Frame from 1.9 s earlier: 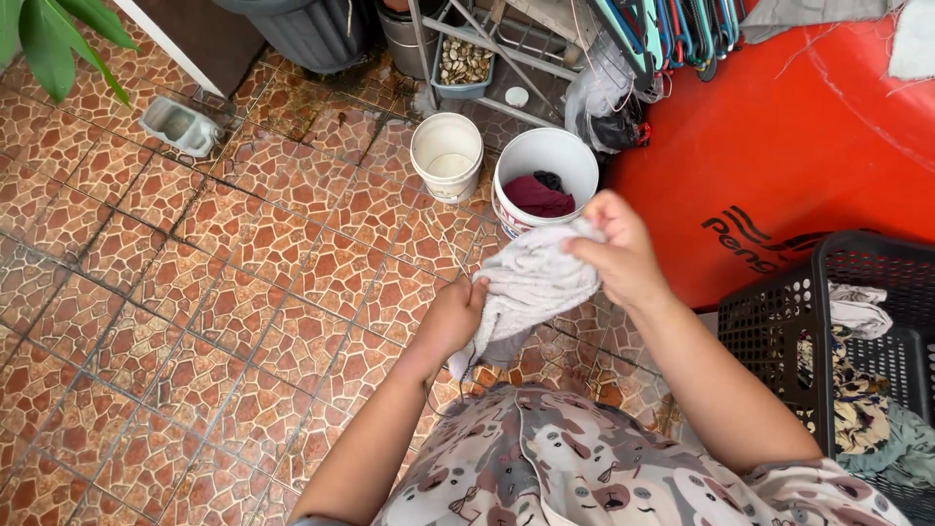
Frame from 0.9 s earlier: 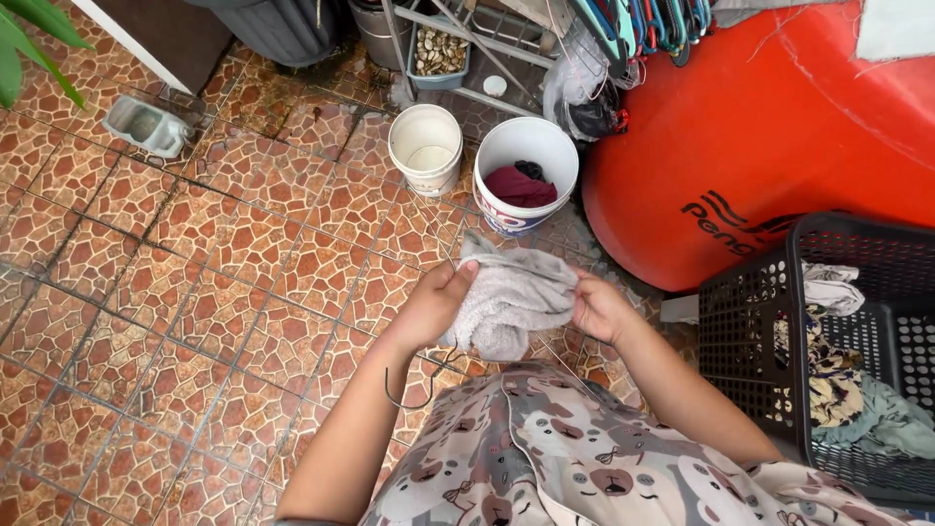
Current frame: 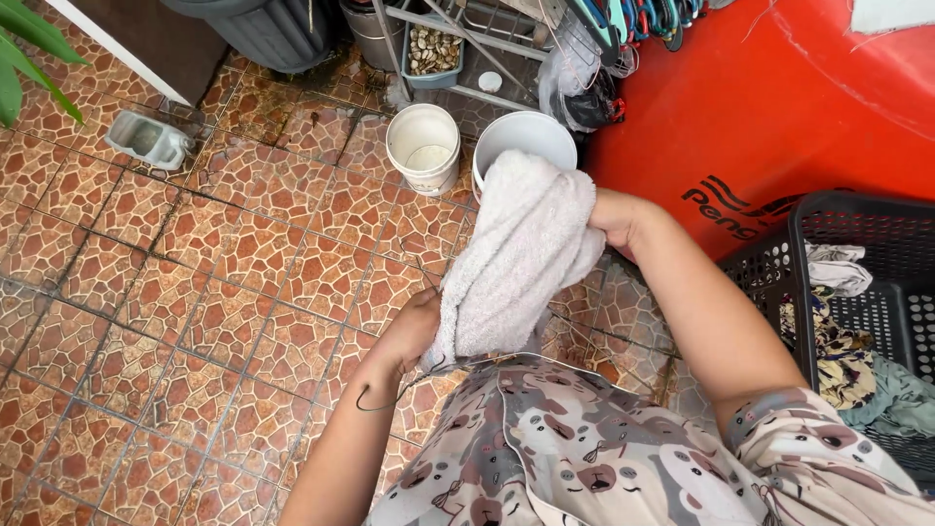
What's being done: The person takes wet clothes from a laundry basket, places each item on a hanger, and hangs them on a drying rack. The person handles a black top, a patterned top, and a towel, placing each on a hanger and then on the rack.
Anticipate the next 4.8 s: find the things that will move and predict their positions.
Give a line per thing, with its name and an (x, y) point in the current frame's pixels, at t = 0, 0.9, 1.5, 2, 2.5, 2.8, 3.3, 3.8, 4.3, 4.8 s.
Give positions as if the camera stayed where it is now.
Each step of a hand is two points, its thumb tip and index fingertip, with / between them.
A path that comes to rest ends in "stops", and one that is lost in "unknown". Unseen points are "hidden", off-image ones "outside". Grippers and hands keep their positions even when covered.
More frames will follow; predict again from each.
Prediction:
pale lilac towel: (514, 256) (565, 231) (499, 301) (479, 291) (504, 293) (490, 301) (495, 288) (534, 295) (524, 281) (577, 276)
thin wire hanger: (475, 357) (462, 360) (481, 325) (508, 317) (554, 267) (545, 277) (559, 264) (598, 232) (608, 228) (622, 205)
left hand: (447, 281)/(454, 300) (452, 271)/(469, 279) (466, 261)/(481, 266) (482, 272)/(465, 249) (449, 271)/(453, 266) (495, 278)/(480, 260) (407, 252)/(414, 256) (545, 280)/(539, 251) (493, 225)/(470, 189) (518, 265)/(490, 267)
right hand: (558, 241)/(545, 199) (701, 132)/(708, 98) (586, 336)/(582, 337) (505, 327)/(503, 309) (557, 260)/(543, 268) (535, 289)/(536, 282) (566, 272)/(571, 277) (601, 219)/(599, 229) (618, 223)/(612, 240) (693, 189)/(716, 171)

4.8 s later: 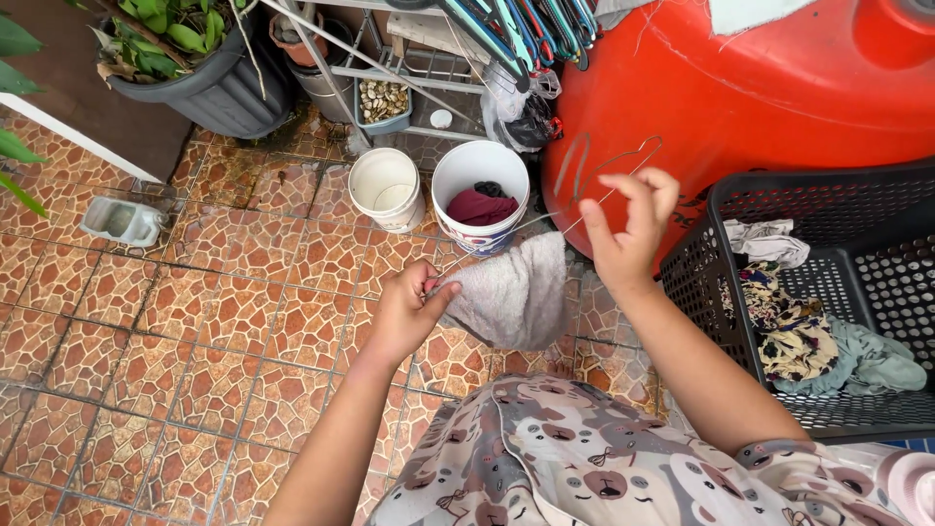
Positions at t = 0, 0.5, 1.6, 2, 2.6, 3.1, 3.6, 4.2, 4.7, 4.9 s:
pale lilac towel: (511, 292) (479, 305) (450, 316) (457, 316) (448, 350) (451, 313) (460, 309) (421, 349) (393, 309) (393, 267)
thin wire hanger: (541, 221) (520, 238) (452, 263) (458, 259) (457, 283) (451, 260) (450, 270) (435, 294) (364, 241) (354, 191)
left hand: (456, 290)/(429, 295) (420, 300)/(405, 314) (352, 342)/(335, 356) (359, 336)/(338, 352) (357, 357)/(335, 372) (365, 348)/(348, 366) (362, 360)/(342, 375) (357, 366)/(343, 374) (316, 349)/(307, 344) (319, 327)/(304, 317)
right hand: (588, 198)/(604, 180) (532, 264)/(524, 271) (516, 265)/(515, 248) (519, 278)/(497, 284) (511, 310)/(523, 303) (493, 271)/(490, 259) (546, 231)/(551, 217) (416, 290)/(420, 293) (367, 231)/(372, 237) (357, 180)/(366, 188)

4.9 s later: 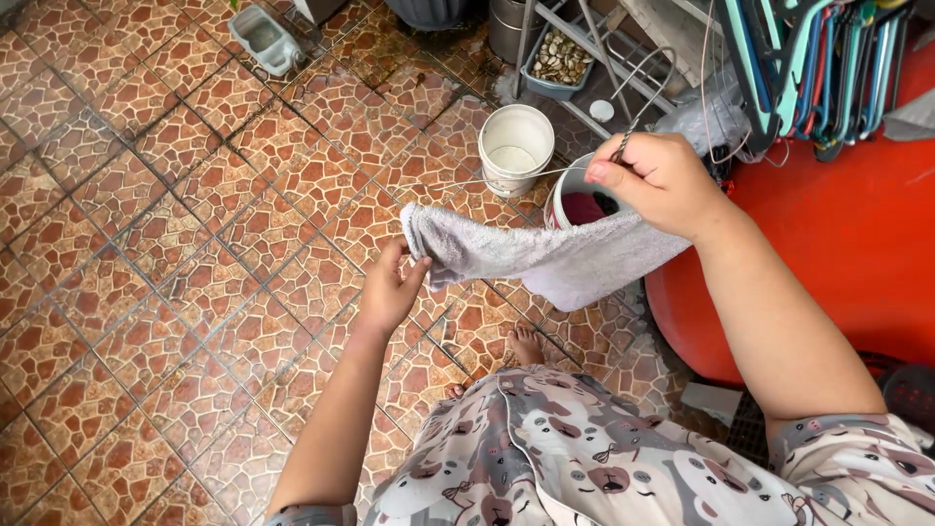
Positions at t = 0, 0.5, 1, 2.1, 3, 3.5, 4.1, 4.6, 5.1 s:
pale lilac towel: (544, 256) (470, 234) (254, 396) outside outside outside outside outside outside
thin wire hanger: (577, 172) (443, 197) (158, 403) outside hidden hidden hidden hidden hidden
left hand: (428, 261)/(418, 244) (379, 254)/(335, 215) (150, 445)/(152, 458) outside unknown
right hand: (589, 165)/(590, 177) (442, 203)/(465, 194) (147, 405)/(164, 393) outside outside unknown

